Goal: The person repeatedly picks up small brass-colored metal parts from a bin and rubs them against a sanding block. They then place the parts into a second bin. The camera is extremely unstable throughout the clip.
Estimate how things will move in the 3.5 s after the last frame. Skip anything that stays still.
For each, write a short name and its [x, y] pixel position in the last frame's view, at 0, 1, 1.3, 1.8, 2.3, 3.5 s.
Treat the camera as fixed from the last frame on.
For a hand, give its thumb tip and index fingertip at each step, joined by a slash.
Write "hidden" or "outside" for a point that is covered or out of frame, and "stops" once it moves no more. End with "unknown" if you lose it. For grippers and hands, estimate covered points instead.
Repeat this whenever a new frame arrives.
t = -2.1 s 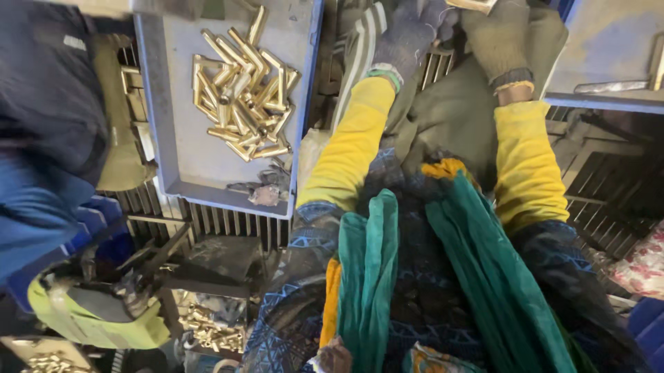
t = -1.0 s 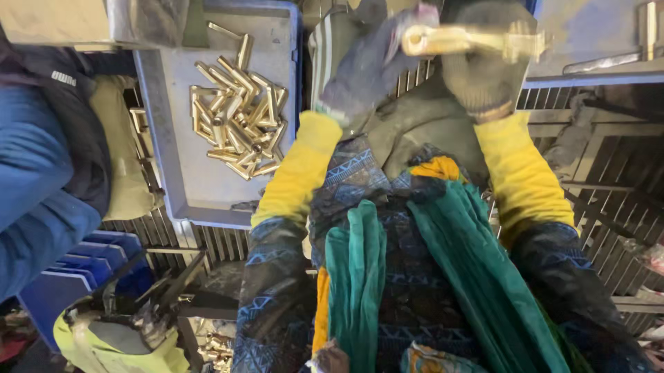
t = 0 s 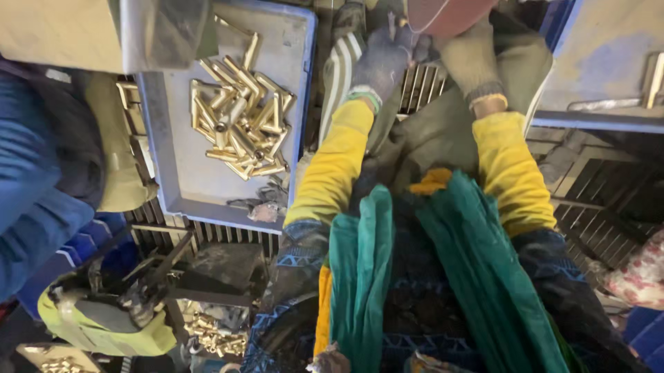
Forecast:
brass lever handle: [433, 27] [402, 35] [440, 21] outside [440, 19] [444, 40]
left hand: [414, 28]/[398, 17] [399, 37]/[406, 39] [409, 26]/[414, 19] [405, 18]/outside [406, 7]/[414, 20] [419, 35]/[422, 35]
right hand: [440, 6]/[438, 3] [428, 40]/[427, 27] [438, 25]/outside [419, 9]/outside [423, 22]/outside [452, 32]/[466, 21]

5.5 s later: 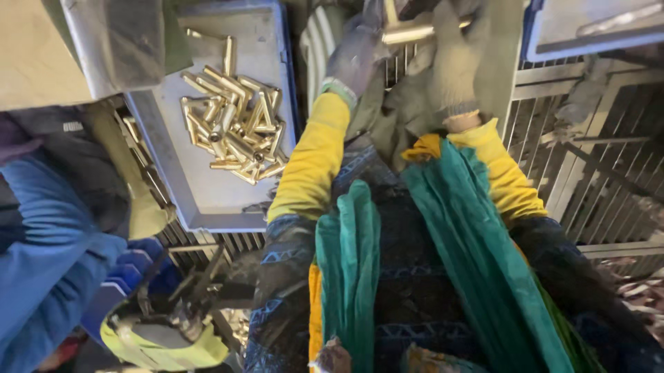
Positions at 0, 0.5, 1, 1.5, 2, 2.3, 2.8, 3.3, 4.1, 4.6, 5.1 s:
brass lever handle: [410, 31] [223, 91] hidden hidden hidden hidden hidden hidden hidden hidden hidden
brass lever handle: hidden hidden hidden outside [414, 124] [419, 110] outside outside outside [415, 1] outside
left hand: [375, 34]/[372, 10] [279, 115]/[277, 108] [274, 102]/[268, 94] [296, 78]/[285, 64] [366, 104]/[380, 83] [378, 109]/[381, 86] [403, 4]/[402, 1] [385, 2]/[383, 0] outside [394, 12]/[384, 7] [378, 9]/[381, 3]
right hand: [444, 18]/[458, 10] outside outside outside [437, 122]/[436, 82] [414, 90]/[411, 77] outside outside outside [421, 6]/outside outside

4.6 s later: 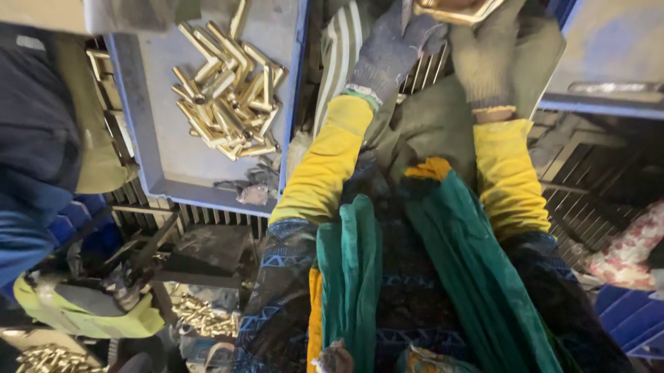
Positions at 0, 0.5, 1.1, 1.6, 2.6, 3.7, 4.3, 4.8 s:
brass lever handle: [461, 16] [456, 1] [444, 7] [479, 16] outside [461, 31] [436, 42] [441, 68]
left hand: [432, 21]/[422, 13] [424, 13]/[425, 8] [416, 9]/[415, 0] [428, 44]/[428, 18] outside [429, 17]/[429, 20] [393, 41]/[398, 36] [403, 26]/[402, 25]
right hand: [460, 23]/[477, 6] [459, 5]/outside [449, 8]/outside [466, 26]/[492, 13] outside unknown

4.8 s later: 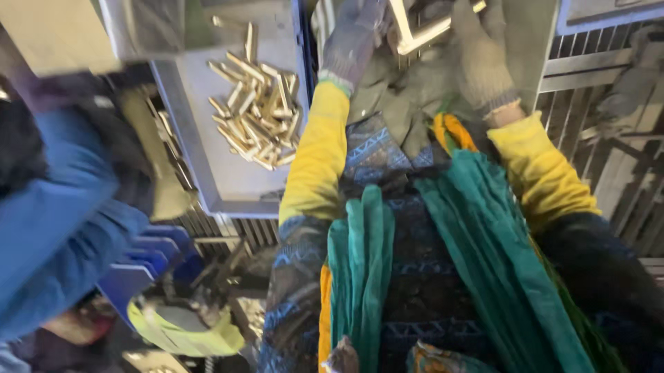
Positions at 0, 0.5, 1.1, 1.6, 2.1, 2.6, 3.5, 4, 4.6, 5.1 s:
brass lever handle: [420, 37] [421, 33] outside [399, 113] [392, 7] outside [223, 104] hidden hidden [260, 98]
brass lever handle: hidden hidden hidden hidden hidden hidden hidden hidden outside [354, 97]
left hand: [372, 10]/[373, 10] [403, 20]/[403, 19] [405, 14]/[404, 6] [409, 117]/[410, 87] [338, 27]/[349, 10] outside [228, 113]/[207, 106] [273, 106]/[263, 112] [297, 70]/[291, 56] [321, 86]/[331, 74]
right hand: [458, 24]/[465, 3] [454, 16]/[461, 1] outside [414, 119]/[432, 61] [425, 18]/[398, 4] outside outside outside outside [396, 70]/[386, 42]

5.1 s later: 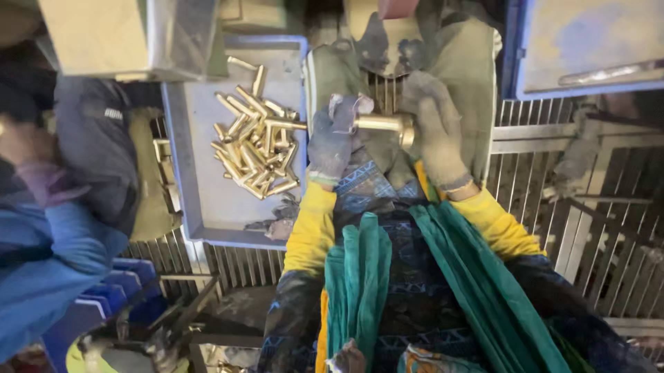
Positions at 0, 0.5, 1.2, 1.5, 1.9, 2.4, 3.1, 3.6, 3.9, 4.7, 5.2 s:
brass lever handle: [384, 124] [394, 39] [422, 91] [444, 98] [431, 97] [427, 47] [430, 47] [427, 56] [422, 52] [407, 43] [443, 52]
left hand: [355, 113]/[362, 107] [353, 23]/[360, 19] [395, 58]/[398, 40] [388, 105]/[379, 74] [391, 109]/[386, 79] [405, 54]/[407, 57] [410, 51]/[413, 54] [405, 61]/[407, 65] [404, 58]/[408, 61] [388, 48]/[391, 44] [395, 78]/[389, 47]
right hand: [428, 102]/[418, 83] [420, 31]/[400, 36] [425, 81]/[412, 71] [449, 102]/[434, 84] [413, 112]/[416, 102] [421, 49]/[426, 47] [434, 49]/[444, 34] [427, 53]/[439, 61] [419, 65]/[428, 57] [412, 43]/[418, 42] [429, 57]/[438, 51]

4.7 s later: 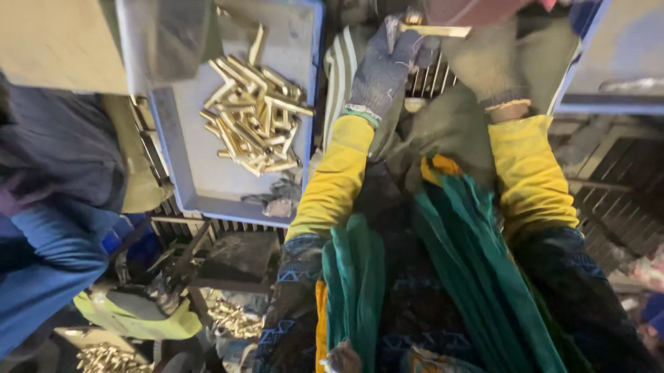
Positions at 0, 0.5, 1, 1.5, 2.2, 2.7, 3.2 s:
brass lever handle: [438, 30] [484, 66] [421, 13] [468, 94] [441, 33] [437, 28] [446, 64]
left hand: [414, 37]/[418, 28] [421, 92]/[418, 49] [402, 32]/[394, 15] [414, 103]/[419, 76] [414, 23]/[418, 38] [411, 23]/[417, 36] [421, 29]/[417, 27]
right hand: [444, 31]/[451, 30] [465, 66]/[479, 60] [420, 22]/[436, 13] [478, 70]/[497, 51] [457, 23]/[457, 25] [445, 24]/[449, 19] [460, 67]/[496, 59]

